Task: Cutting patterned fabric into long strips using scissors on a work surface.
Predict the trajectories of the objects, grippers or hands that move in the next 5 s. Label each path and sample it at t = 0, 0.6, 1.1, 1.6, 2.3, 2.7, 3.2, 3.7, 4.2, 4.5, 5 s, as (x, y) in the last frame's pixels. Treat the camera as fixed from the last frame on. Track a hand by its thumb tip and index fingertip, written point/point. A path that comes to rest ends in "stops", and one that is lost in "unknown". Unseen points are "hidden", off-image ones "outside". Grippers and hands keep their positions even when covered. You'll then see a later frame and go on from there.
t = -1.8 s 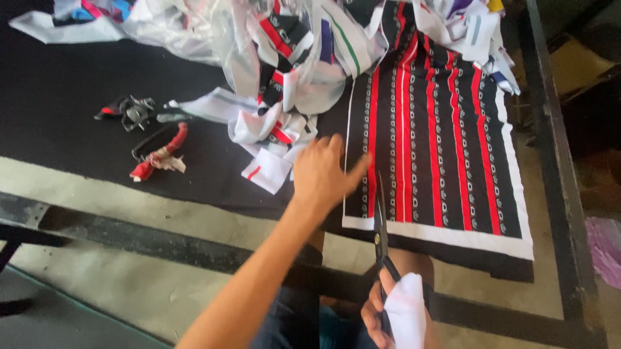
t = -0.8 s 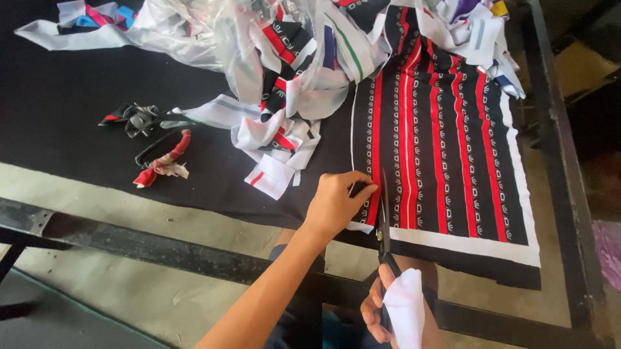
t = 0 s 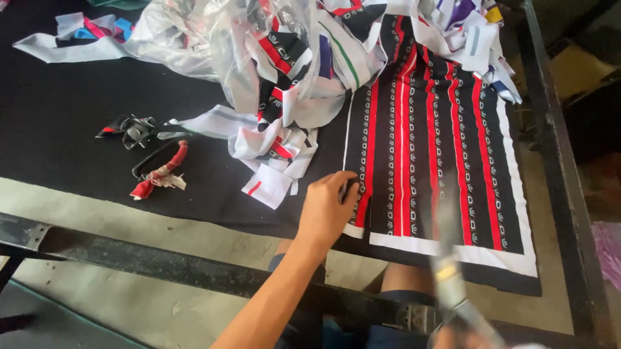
black-handled tailor scissors: (448, 276) (523, 178) (511, 115) (510, 74) (535, 141) (411, 190) (398, 176) (391, 176) (399, 166) (401, 168) (394, 177)
black and red striped fabric: (435, 160) (434, 157) (435, 130) (440, 106) (454, 106) (452, 116) (457, 106) stops
left hand: (354, 187)/(355, 177) (412, 157)/(395, 122) (415, 133)/(402, 89) (428, 98)/(413, 64) (392, 136)/(387, 111) (377, 146)/(378, 126) (372, 136)/(381, 123) (380, 135)/(378, 140) (387, 125)/(385, 134) (387, 142)/(386, 133) (388, 145)/(387, 132)
right hand: (429, 317)/(417, 321) (509, 198)/(492, 220) (486, 125)/(476, 139) (485, 83)/(469, 96) (517, 169)/(539, 159) (427, 208)/(422, 242) (406, 189)/(390, 220) (391, 195)/(378, 218) (398, 184)/(389, 209) (400, 182)/(402, 212) (391, 192)/(394, 219)

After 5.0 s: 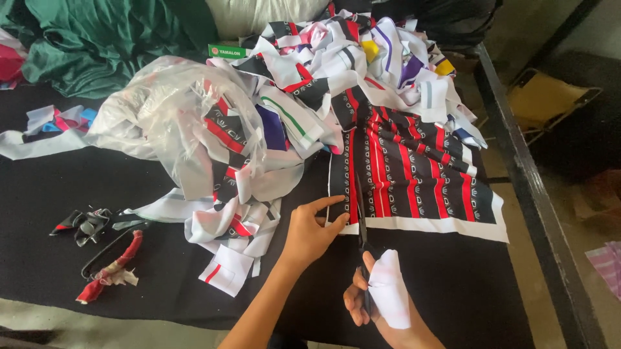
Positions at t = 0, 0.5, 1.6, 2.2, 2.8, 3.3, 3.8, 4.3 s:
black-handled tailor scissors: (364, 240) (365, 236) (364, 236) (363, 231) (364, 228) (364, 228) (368, 229) (363, 227)
left hand: (345, 216)/(345, 200) (345, 217)/(345, 200) (346, 219)/(346, 203) (345, 222)/(346, 204) (345, 222)/(347, 205) (340, 213)/(331, 203) (347, 221)/(343, 191) (348, 225)/(345, 193)
right hand: (364, 256)/(367, 291) (373, 250)/(366, 287) (374, 248)/(365, 284) (374, 239)/(367, 281) (372, 234)/(365, 276) (369, 236)/(367, 276) (375, 237)/(368, 278) (368, 240)/(366, 277)

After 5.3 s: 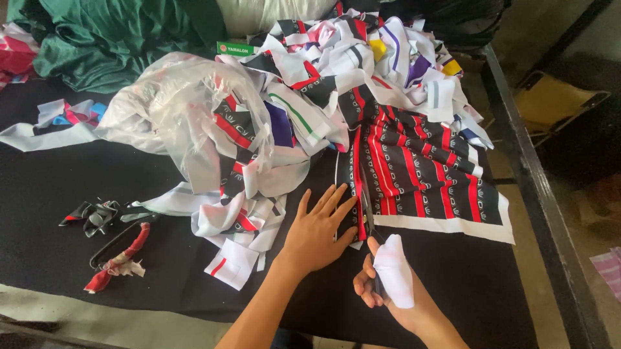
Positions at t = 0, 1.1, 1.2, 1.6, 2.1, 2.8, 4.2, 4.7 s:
black-handled tailor scissors: (371, 225) (403, 219) (414, 215) (453, 199) (480, 205) (479, 194) (455, 208) (377, 241)
left hand: (357, 229)/(356, 196) (355, 223)/(351, 190) (354, 223)/(350, 198) (363, 231)/(363, 194) (356, 217)/(344, 230) (367, 234)/(349, 200) (359, 231)/(357, 216) (343, 205)/(333, 207)
right hand: (375, 239)/(374, 278) (427, 245)/(423, 288) (445, 235)/(437, 280) (449, 224)/(437, 256) (462, 217)/(448, 236) (469, 209)/(454, 199) (440, 249)/(442, 239) (389, 259)/(382, 290)

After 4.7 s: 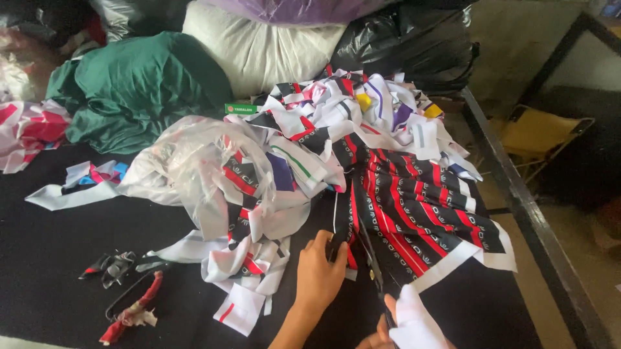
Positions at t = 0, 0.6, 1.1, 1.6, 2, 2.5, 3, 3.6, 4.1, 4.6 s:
black-handled tailor scissors: (378, 279) (388, 284) (369, 248) (369, 251) (369, 255) (378, 259) (377, 260) (379, 267) (372, 284) (370, 281)
left hand: (344, 245)/(334, 248) (336, 235)/(333, 236) (351, 247)/(341, 266) (349, 250)/(341, 269) (346, 252)/(337, 271) (355, 256)/(355, 224) (353, 246)/(343, 224) (347, 221)/(341, 220) (351, 231)/(332, 250) (349, 235)/(333, 254)
right hand: (393, 297)/(387, 330) (413, 291)/(404, 300) (362, 268)/(363, 296) (370, 277)/(373, 304) (374, 285)/(376, 310) (378, 280)/(385, 309) (378, 281)/(384, 310) (384, 288)/(382, 315) (392, 300)/(372, 331) unknown

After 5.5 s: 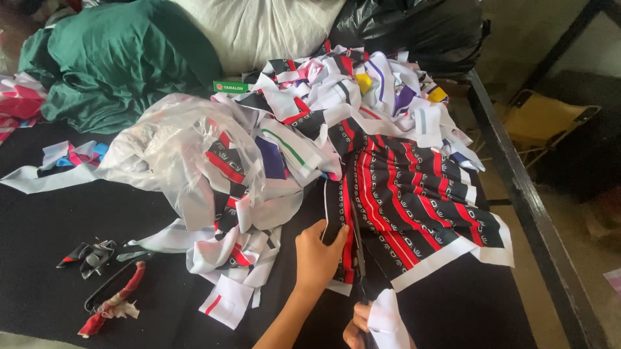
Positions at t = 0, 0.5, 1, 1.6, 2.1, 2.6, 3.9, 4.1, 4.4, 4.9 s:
left hand: (346, 227)/(335, 243) (347, 228)/(334, 246) (346, 228)/(325, 247) (347, 223)/(324, 245) (352, 232)/(338, 243) (347, 228)/(334, 242) (345, 233)/(340, 209) (347, 235)/(340, 211) (345, 226)/(342, 221) (337, 222)/(328, 218)
right hand: (356, 306)/(367, 327) (379, 301)/(376, 319) (384, 300)/(378, 319) (377, 300)/(375, 318) (374, 292)/(376, 324) (371, 292)/(376, 322) (401, 308)/(380, 310) (398, 317)/(378, 314) (402, 322)/(379, 316) (405, 324)/(379, 318)

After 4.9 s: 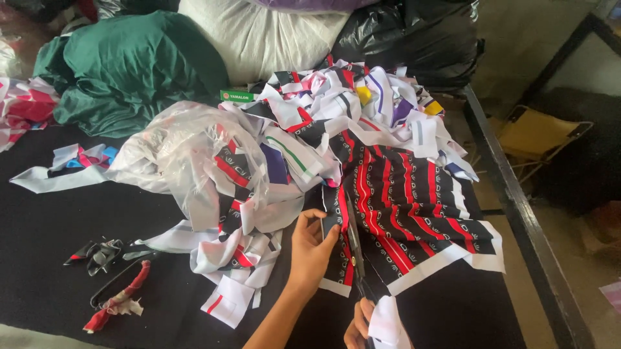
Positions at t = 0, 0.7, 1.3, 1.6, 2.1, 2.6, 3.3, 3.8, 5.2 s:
black-handled tailor scissors: (359, 267) (360, 265) (361, 263) (361, 263) (363, 262) (365, 261) (369, 258) (361, 262) (361, 264)
left hand: (336, 224)/(327, 220) (341, 229)/(345, 214) (343, 229)/(348, 216) (343, 230)/(349, 215) (343, 232)/(350, 218) (345, 235)/(353, 221) (348, 239)/(358, 230) (333, 220)/(338, 212) (338, 227)/(331, 238)
right hand: (400, 326)/(375, 319) (374, 305)/(372, 321) (387, 306)/(371, 316) (392, 308)/(373, 313) (406, 324)/(376, 310) (408, 323)/(377, 313) (391, 301)/(379, 314) (385, 308)/(379, 328) (395, 312)/(374, 329)

